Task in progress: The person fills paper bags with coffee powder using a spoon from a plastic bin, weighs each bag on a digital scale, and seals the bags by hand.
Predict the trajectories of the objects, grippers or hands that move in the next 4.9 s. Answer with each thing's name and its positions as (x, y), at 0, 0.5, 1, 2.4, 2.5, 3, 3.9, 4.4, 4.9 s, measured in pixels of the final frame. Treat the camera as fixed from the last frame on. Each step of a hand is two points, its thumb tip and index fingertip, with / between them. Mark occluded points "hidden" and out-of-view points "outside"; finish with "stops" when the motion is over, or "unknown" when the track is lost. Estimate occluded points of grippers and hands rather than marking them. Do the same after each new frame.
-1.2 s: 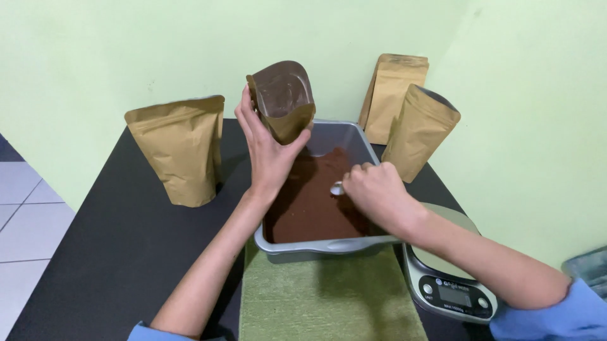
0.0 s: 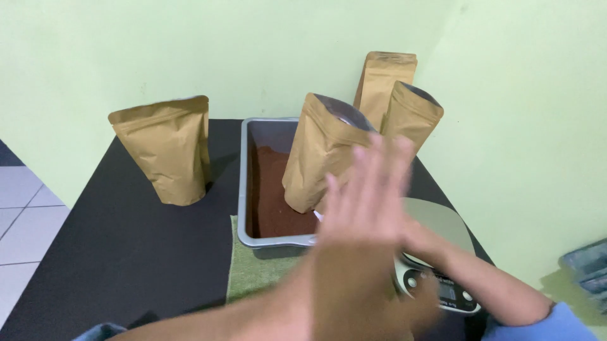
open kraft paper pouch with foil lining: (321, 153) (321, 153) (321, 153) (282, 111) (278, 111) (280, 114) (281, 132) (293, 134) (290, 132)
white plastic spoon: (319, 216) (329, 210) (333, 213) (310, 179) (326, 173) (304, 199) (353, 162) (343, 89) (314, 88)
right hand: (386, 198)/(418, 188) (333, 194)/(354, 210) (336, 195)/(357, 212) (329, 182)/(322, 176) (345, 184)/(339, 174) (306, 195)/(312, 202) (371, 152)/(367, 162) (363, 82)/(367, 98) (355, 75)/(339, 82)

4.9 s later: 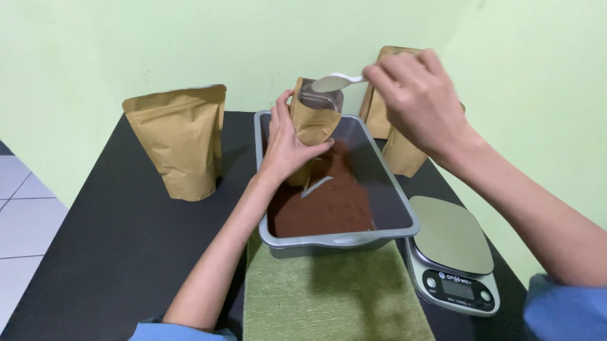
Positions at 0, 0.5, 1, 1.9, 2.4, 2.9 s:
open kraft paper pouch with foil lining: (312, 126) (298, 107) (308, 112) (309, 130) (315, 130) (293, 99)
white plastic spoon: (348, 81) (367, 197) (311, 200) (399, 102) (335, 97) (359, 156)
left hand: (333, 142)/(296, 91) (327, 126)/(270, 69) (330, 136)/(281, 77) (333, 139)/(298, 93) (336, 144)/(303, 94) (322, 115)/(264, 70)
right hand: (392, 68)/(376, 75) (381, 195)/(380, 185) (316, 196)/(315, 198) (425, 98)/(421, 112) (360, 84)/(351, 92) (379, 152)/(377, 155)

